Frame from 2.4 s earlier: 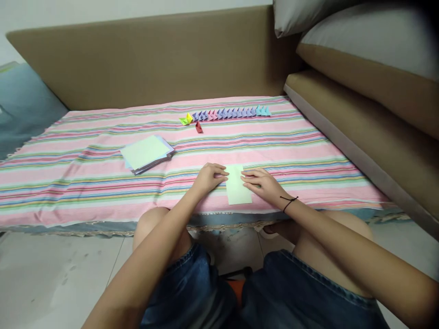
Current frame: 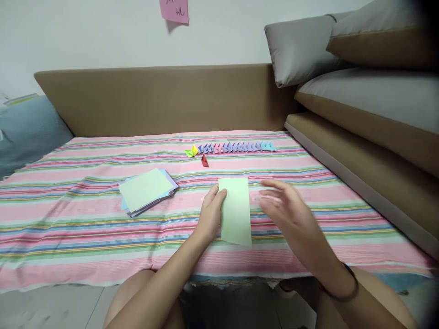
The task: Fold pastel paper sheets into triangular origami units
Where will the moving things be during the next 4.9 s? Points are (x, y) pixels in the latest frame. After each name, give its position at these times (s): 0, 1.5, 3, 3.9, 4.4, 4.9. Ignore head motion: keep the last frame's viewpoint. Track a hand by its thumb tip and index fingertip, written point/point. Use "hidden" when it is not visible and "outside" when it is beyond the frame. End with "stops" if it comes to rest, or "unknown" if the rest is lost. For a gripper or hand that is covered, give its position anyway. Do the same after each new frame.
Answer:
folded pale green paper sheet: (235, 211) (249, 207) (237, 221) (246, 224) (240, 233) (243, 235)
left hand: (229, 190)/(230, 193) (240, 224)/(249, 224) (230, 204)/(225, 196) (238, 209)/(235, 204) (240, 220)/(241, 220) (240, 220)/(243, 226)
right hand: (260, 205)/(252, 191) (269, 215)/(261, 209) (251, 215)/(247, 216) (254, 209)/(253, 210) (250, 218)/(245, 216) (252, 221)/(247, 223)

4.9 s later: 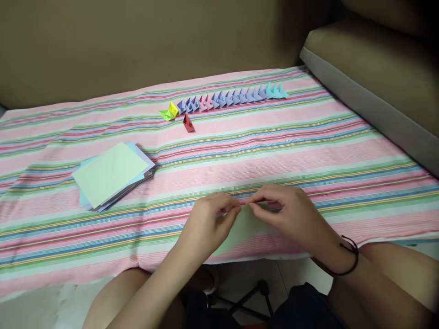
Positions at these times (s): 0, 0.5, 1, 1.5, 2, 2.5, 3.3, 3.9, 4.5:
folded pale green paper sheet: (244, 227) (244, 227) (255, 201) (243, 204) (302, 190) (302, 197) (245, 194) (249, 200) (257, 195)
left hand: (238, 207)/(243, 213) (240, 208)/(245, 211) (203, 189)/(205, 193) (238, 199)/(242, 199) (229, 185)/(240, 194) (236, 189)/(246, 196) (239, 197)/(236, 204) (232, 195)/(226, 204) (236, 194)/(237, 185)
right hand: (256, 205)/(248, 209) (248, 208)/(244, 211) (273, 188)/(272, 190) (253, 197)/(251, 188) (269, 181)/(276, 191) (261, 188)/(270, 201) (260, 193)/(259, 171) (263, 190)/(252, 185) (266, 191)/(252, 181)

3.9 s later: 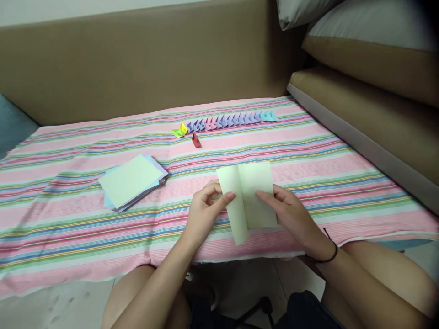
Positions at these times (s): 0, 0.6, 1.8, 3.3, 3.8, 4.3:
folded pale green paper sheet: (247, 198) (253, 194) (243, 205) (254, 194) (245, 206) (241, 211)
left hand: (234, 192)/(229, 201) (237, 193)/(238, 187) (240, 207)/(241, 206) (198, 187)/(203, 189) (233, 199)/(237, 203) (225, 197)/(227, 192)
right hand: (258, 191)/(250, 188) (260, 190)/(249, 184) (249, 204)/(245, 207) (273, 184)/(271, 188) (254, 197)/(251, 200) (253, 195)/(251, 199)

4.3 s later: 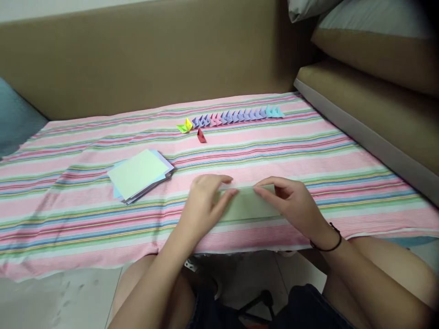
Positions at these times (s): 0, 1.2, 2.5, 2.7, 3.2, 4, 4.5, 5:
left hand: (231, 189)/(233, 184) (239, 194)/(232, 203) (241, 215)/(239, 192) (243, 220)/(239, 192) (230, 201)/(217, 175) (238, 196)/(228, 188) (242, 197)/(231, 186) (236, 193)/(227, 180)
right hand: (259, 187)/(256, 192) (258, 192)/(260, 203) (253, 236)/(243, 241) (261, 202)/(256, 189) (248, 183)/(248, 189) (252, 187)/(251, 192) stops

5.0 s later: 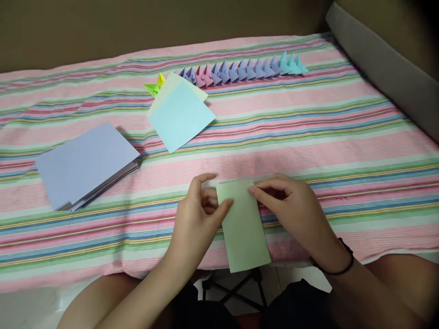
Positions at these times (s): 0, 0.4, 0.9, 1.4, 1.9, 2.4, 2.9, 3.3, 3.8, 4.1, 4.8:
left hand: (230, 199)/(216, 176) (223, 226)/(230, 215) (226, 230)/(228, 222) (223, 227)/(231, 207) (225, 231)/(228, 224) (223, 227)/(223, 200) (224, 228)/(220, 190) (223, 226)/(219, 184) (226, 226)/(241, 200) (224, 208)/(235, 198) (226, 195)/(235, 194)

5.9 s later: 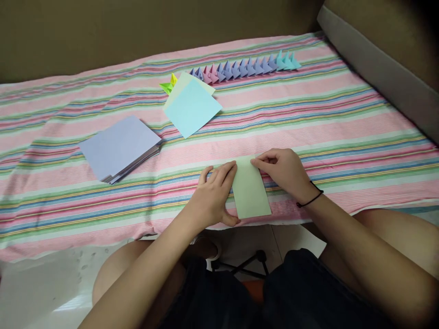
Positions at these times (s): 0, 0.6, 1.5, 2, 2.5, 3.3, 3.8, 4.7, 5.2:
folded pale green paper sheet: (250, 186) (250, 190) (246, 201) (250, 205) (248, 198) (247, 189) (248, 188) (250, 187) (251, 185)
pair of pale green and blue paper sheets: (192, 106) (192, 106) (179, 102) (92, 65) (119, 154) (113, 156) (110, 157) (110, 149) (110, 149)
left hand: (239, 218)/(241, 166) (246, 217)/(242, 181) (248, 226)/(237, 184) (250, 222)/(240, 183) unknown
right hand: (254, 160)/(256, 167) (249, 160)/(250, 152) (185, 80)/(187, 84) (101, 101)/(104, 98) (90, 178)/(99, 176) (85, 178)/(84, 158) (98, 152)/(124, 115) (247, 174)/(239, 171) (259, 186)/(244, 172)

